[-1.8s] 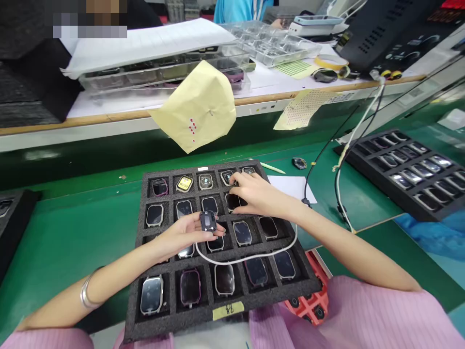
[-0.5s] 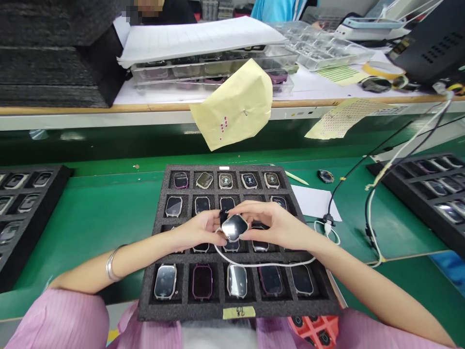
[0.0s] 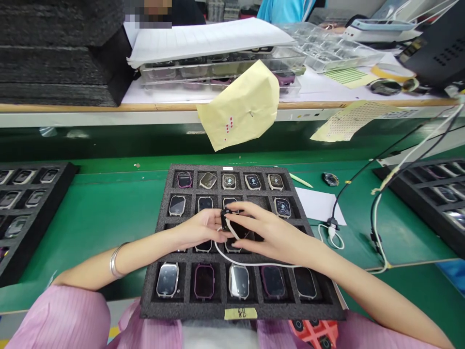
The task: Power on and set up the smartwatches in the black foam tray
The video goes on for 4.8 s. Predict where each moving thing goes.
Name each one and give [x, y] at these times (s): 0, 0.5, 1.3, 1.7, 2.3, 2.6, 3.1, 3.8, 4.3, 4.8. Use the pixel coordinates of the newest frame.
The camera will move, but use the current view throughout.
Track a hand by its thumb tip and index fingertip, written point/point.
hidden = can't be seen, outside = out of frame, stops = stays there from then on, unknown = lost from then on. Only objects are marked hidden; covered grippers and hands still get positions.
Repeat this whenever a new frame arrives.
black charging dock with white cable: [225, 219] [224, 220] hidden hidden hidden hidden [216, 228] [213, 223] hidden hidden
silver smartwatch: [237, 226] [235, 219] [229, 225] [229, 233] [230, 232] [230, 233] [261, 208] [258, 205] stops
silver smartwatch: [230, 204] [230, 204] [230, 204] [230, 204] [230, 204] [230, 204] [230, 204] [231, 209] [212, 229] [212, 231]
left hand: [233, 241]/[237, 221] [236, 251]/[243, 220] [239, 234]/[238, 227] [238, 243]/[241, 235] [238, 242]/[237, 231] [241, 244]/[239, 234] [228, 242]/[229, 229] [221, 247]/[227, 225] [223, 239]/[219, 235] [224, 239]/[221, 236]
right hand: [236, 240]/[223, 220] [224, 234]/[229, 212] [230, 235]/[220, 214] [230, 248]/[222, 221] [229, 244]/[222, 219] [226, 244]/[225, 220] [260, 213]/[256, 198] [232, 219]/[225, 204] [212, 240]/[210, 225] [213, 242]/[210, 225]

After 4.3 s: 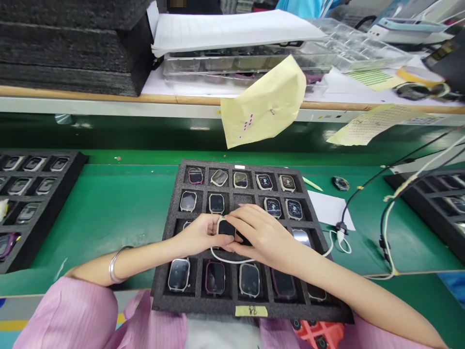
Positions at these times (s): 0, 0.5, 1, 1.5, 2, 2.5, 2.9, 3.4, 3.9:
silver smartwatch: [227, 229] [227, 231] [228, 234] [248, 203] stops
silver smartwatch: [217, 203] [217, 203] [217, 203] [217, 203] [218, 200] [213, 226] [211, 232] [212, 233] [223, 199]
left hand: [240, 239]/[233, 235] [241, 240]/[235, 236] [240, 242]/[236, 235] [225, 245]/[228, 234] [221, 245]/[225, 225] [222, 239]/[223, 228] [222, 240]/[223, 233] [223, 240]/[224, 234] [221, 240]/[222, 228]
right hand: [227, 240]/[224, 224] [227, 242]/[225, 225] [223, 248]/[228, 228] [243, 207]/[239, 193] [221, 208]/[217, 195] [216, 237]/[210, 223] [213, 243]/[206, 225] [215, 243]/[207, 221] [223, 211]/[219, 194]

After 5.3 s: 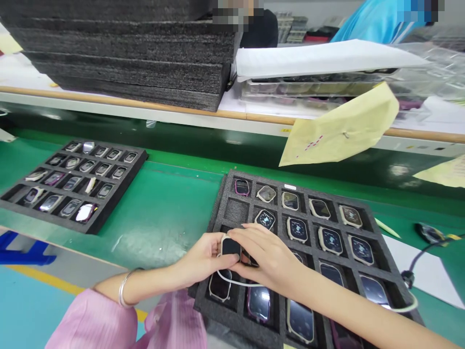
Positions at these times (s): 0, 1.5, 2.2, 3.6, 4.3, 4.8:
silver smartwatch: [231, 249] [234, 259] [235, 259] [237, 255] [234, 212] [234, 212]
silver smartwatch: hidden hidden hidden hidden [231, 241] [231, 262]
left hand: [246, 257]/[244, 251] [244, 271]/[253, 262] [245, 266]/[241, 227] [242, 265]/[236, 225] [221, 280]/[217, 239] [249, 309]/[239, 252]
right hand: [231, 256]/[227, 238] [245, 270]/[231, 248] [246, 287]/[232, 249] [240, 263]/[234, 244] [230, 250]/[232, 239] [236, 282]/[228, 260]

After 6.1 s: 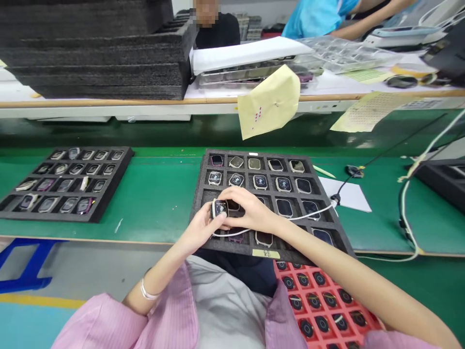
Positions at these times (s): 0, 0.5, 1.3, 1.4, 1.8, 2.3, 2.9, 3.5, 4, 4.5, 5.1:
black charging dock with white cable: hidden [214, 215] [223, 209] [220, 211] [217, 210] hidden hidden hidden hidden [242, 207] hidden
silver smartwatch: hidden [233, 202] [237, 205] [229, 217] [226, 212] [222, 216] [223, 217] [225, 219] [228, 218] [240, 202] [240, 202]
silver smartwatch: hidden hidden hidden hidden hidden hidden [257, 198] [257, 198] [259, 203] [261, 207] [248, 215]
left hand: [227, 213]/[225, 206] [226, 215]/[224, 208] [232, 213]/[234, 205] [233, 215]/[234, 202] [234, 218]/[233, 202] [232, 215]/[232, 211] [233, 218]/[232, 214] [236, 219]/[235, 215] [236, 221]/[234, 209] [254, 212]/[251, 208] [258, 229]/[256, 211]
right hand: [220, 218]/[219, 202] [229, 207]/[225, 195] [239, 216]/[233, 199] [234, 225]/[227, 206] [232, 216]/[222, 205] [227, 221]/[217, 207] [224, 226]/[219, 212] [225, 227]/[222, 210] [230, 221]/[227, 206] [265, 214]/[263, 203] [254, 224]/[250, 210]

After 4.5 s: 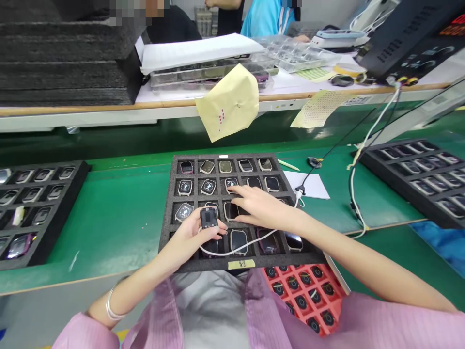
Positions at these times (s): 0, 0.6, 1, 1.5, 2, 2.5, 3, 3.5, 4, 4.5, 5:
black charging dock with white cable: [209, 218] hidden hidden hidden hidden [224, 220] [242, 215] hidden hidden hidden hidden
silver smartwatch: [232, 210] [216, 225] [212, 224] [212, 227] [214, 227] [234, 209] stops
silver smartwatch: [254, 207] [254, 207] [254, 207] [254, 207] [254, 207] [257, 209] [257, 207] [240, 216] [239, 219] [242, 222] [249, 230]
left hand: [221, 223]/[219, 216] [227, 239]/[225, 218] [225, 228]/[222, 223] [222, 233]/[221, 224] [224, 232]/[221, 223] [245, 227]/[237, 217] [261, 236]/[252, 215] [255, 225]/[250, 216] [254, 226]/[251, 221] [254, 231]/[256, 225] [258, 239]/[264, 224]
right hand: [237, 216]/[234, 205] [225, 232]/[219, 218] [214, 234]/[212, 220] [214, 241]/[209, 221] [216, 236]/[212, 219] [263, 215]/[257, 205] [260, 214]/[254, 199] [242, 229]/[237, 212] [244, 225]/[237, 213] [249, 233]/[238, 215] [259, 249]/[243, 221]

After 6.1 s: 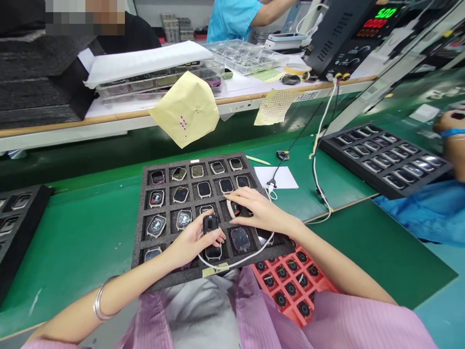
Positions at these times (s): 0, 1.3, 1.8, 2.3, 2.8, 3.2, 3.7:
silver smartwatch: [234, 207] [232, 218] [230, 223] [232, 224] [233, 223] [231, 224] [239, 240]
left hand: [222, 229]/[219, 209] [246, 229]/[243, 217] [244, 227]/[240, 223] [244, 229]/[243, 224] [239, 225]/[244, 227] [234, 220]/[242, 234] [240, 240]/[242, 246]
right hand: [233, 219]/[225, 197] [236, 226]/[228, 213] [231, 231]/[227, 217] [231, 237]/[228, 216] [231, 235]/[229, 217] [230, 227]/[226, 217] [245, 243]/[232, 224]

